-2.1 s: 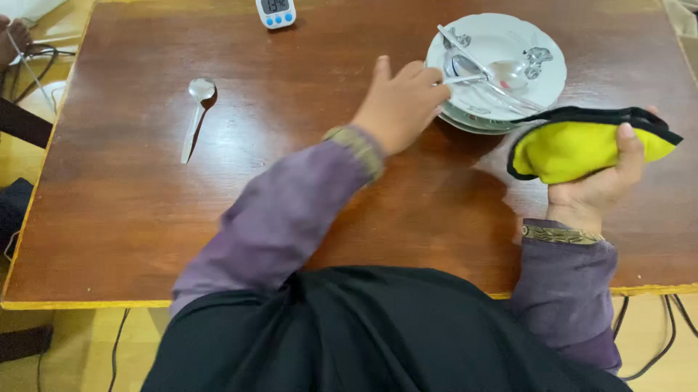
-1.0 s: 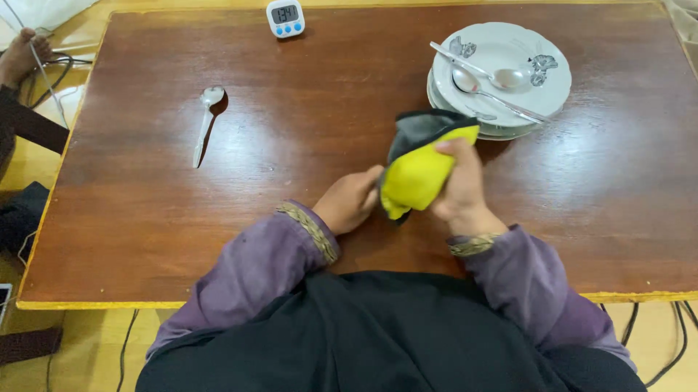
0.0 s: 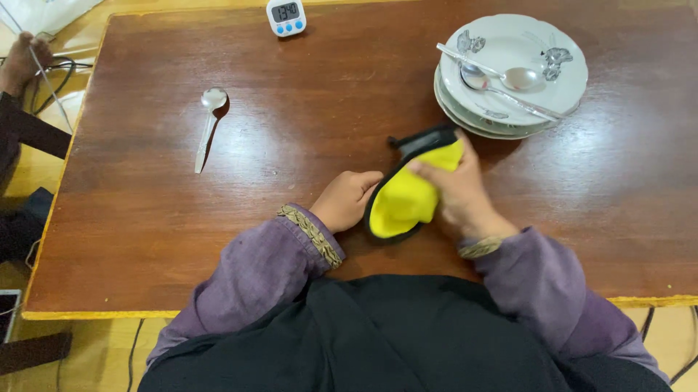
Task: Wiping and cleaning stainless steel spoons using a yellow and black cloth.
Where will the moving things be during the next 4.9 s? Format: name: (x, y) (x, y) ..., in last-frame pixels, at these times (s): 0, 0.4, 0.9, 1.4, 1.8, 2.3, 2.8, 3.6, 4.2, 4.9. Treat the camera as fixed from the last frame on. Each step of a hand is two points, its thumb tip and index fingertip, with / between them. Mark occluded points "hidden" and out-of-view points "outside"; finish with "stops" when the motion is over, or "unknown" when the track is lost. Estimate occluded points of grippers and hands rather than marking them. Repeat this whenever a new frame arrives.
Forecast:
yellow and black cloth: (410, 185) (425, 176) (422, 181) (423, 180) (420, 183) (428, 186) (419, 197) (419, 192) stops
left hand: (383, 185)/(386, 186) (380, 184)/(377, 185) (379, 189)/(374, 189) (383, 184)/(372, 194) (383, 185)/(367, 197) (384, 189)/(367, 200) (384, 193)/(368, 201) (380, 182)/(361, 197) (379, 183)/(365, 197) (379, 183)/(367, 193)
right hand: (414, 163)/(430, 138) (433, 146)/(446, 130) (433, 142)/(436, 140) (425, 154)/(436, 136) (415, 164)/(424, 142) (417, 176)/(426, 153) (409, 179)/(419, 156) (418, 169)/(421, 154) (419, 165)/(424, 155) (421, 161)/(428, 149)

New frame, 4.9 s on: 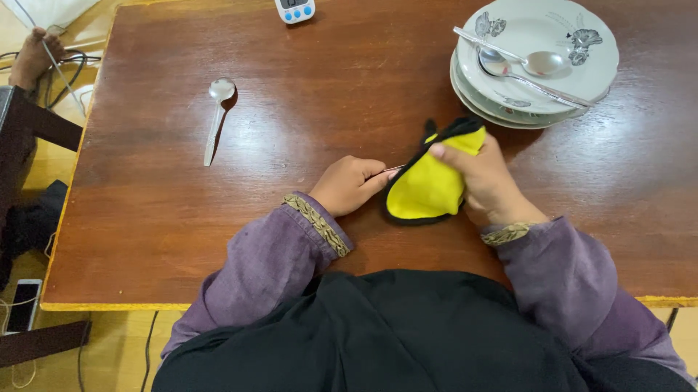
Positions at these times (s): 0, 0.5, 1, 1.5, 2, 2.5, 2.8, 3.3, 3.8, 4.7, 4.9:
right hand: (437, 149)/(444, 136) (428, 153)/(437, 120) (440, 142)/(453, 113) (436, 147)/(447, 115) (424, 162)/(431, 128) (426, 156)/(437, 121) (427, 154)/(437, 124) (424, 159)/(433, 130) (438, 144)/(448, 121) (442, 139)/(455, 112) (421, 160)/(430, 129)

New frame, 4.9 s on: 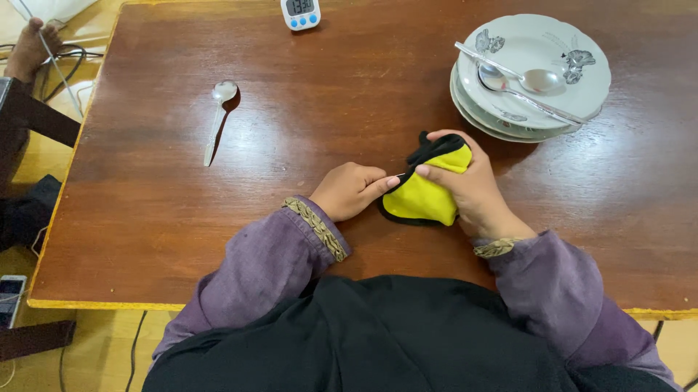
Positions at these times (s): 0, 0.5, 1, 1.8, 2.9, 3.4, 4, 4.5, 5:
left hand: (397, 181)/(381, 194) (397, 184)/(380, 195) (398, 186)/(378, 195) (398, 189)/(379, 197) (399, 190)/(380, 195) (399, 194)/(376, 200) (398, 191)/(371, 196) (400, 194)/(372, 197) (398, 197)/(376, 199)
right hand: (423, 167)/(432, 137) (426, 166)/(435, 138) (435, 155)/(447, 130) (425, 165)/(435, 140) (425, 163)/(436, 134) (422, 165)/(432, 137) (425, 163)/(432, 135) (426, 163)/(434, 139) (421, 169)/(429, 142)

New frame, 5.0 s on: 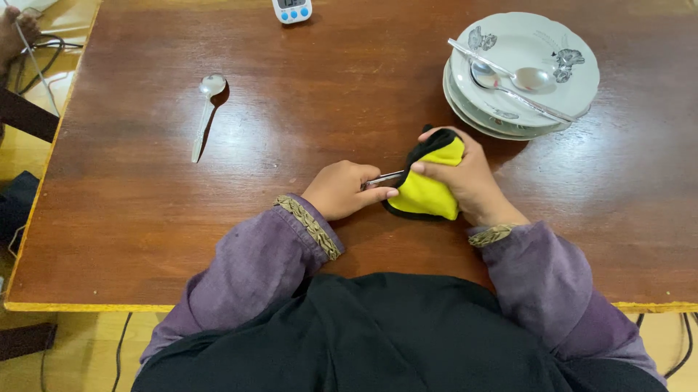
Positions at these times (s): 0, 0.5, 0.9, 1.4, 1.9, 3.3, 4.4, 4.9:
right hand: (417, 165)/(426, 139) (428, 156)/(436, 133) (419, 167)/(429, 143) (430, 153)/(442, 131) (436, 146)/(445, 130) (421, 164)/(431, 142) (447, 152)/(449, 125) (442, 151)/(444, 122)

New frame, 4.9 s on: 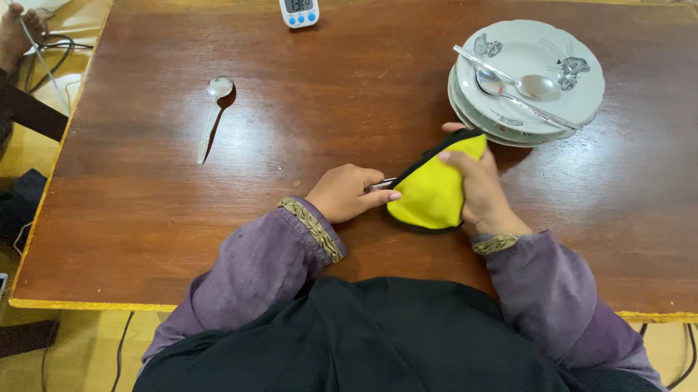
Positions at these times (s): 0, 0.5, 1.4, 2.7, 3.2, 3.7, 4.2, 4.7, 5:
yellow and black cloth: (435, 183) (427, 191) (426, 192) (430, 190) (439, 183) (442, 187) (441, 189) (439, 194) (420, 205)
stainless steel spoon: (387, 183) (399, 181) (399, 182) (396, 180) (392, 182) (392, 184) (391, 189) (398, 186) (388, 198)
left hand: (398, 196)/(376, 199) (398, 196)/(372, 201) (398, 197)/(370, 199) (398, 197)/(368, 202) (399, 198)/(368, 200) (397, 198)/(368, 202) (397, 203)/(372, 205) (402, 201)/(381, 213) (394, 199)/(386, 219)
right hand: (445, 157)/(447, 128) (436, 172)/(435, 136) (435, 173)/(433, 136) (437, 171)/(435, 140) (448, 163)/(450, 133) (447, 165)/(450, 139) (444, 165)/(455, 138) (445, 159)/(457, 141) (422, 170)/(437, 145)

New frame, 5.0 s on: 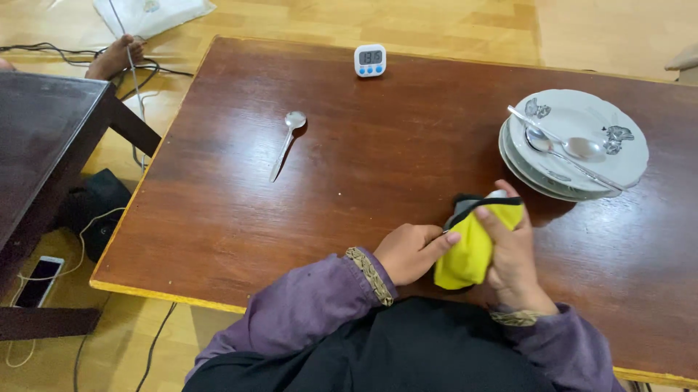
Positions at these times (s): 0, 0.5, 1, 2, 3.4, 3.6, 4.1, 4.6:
yellow and black cloth: (472, 242) (483, 248) (483, 252) (496, 255) (490, 259) (498, 257) (490, 257) (482, 258)
stainless steel spoon: (446, 232) (444, 239) (449, 241) stops
left hand: (454, 234)/(440, 252) (459, 249)/(439, 252) (459, 255)/(433, 258) (461, 260)/(436, 261) stops
right hand: (478, 210)/(494, 188) (497, 214)/(513, 192) (495, 217)/(511, 191) (508, 227)/(530, 197) (496, 236)/(513, 212) (509, 230)/(528, 209) (499, 234)/(516, 212) (496, 235)/(511, 214)

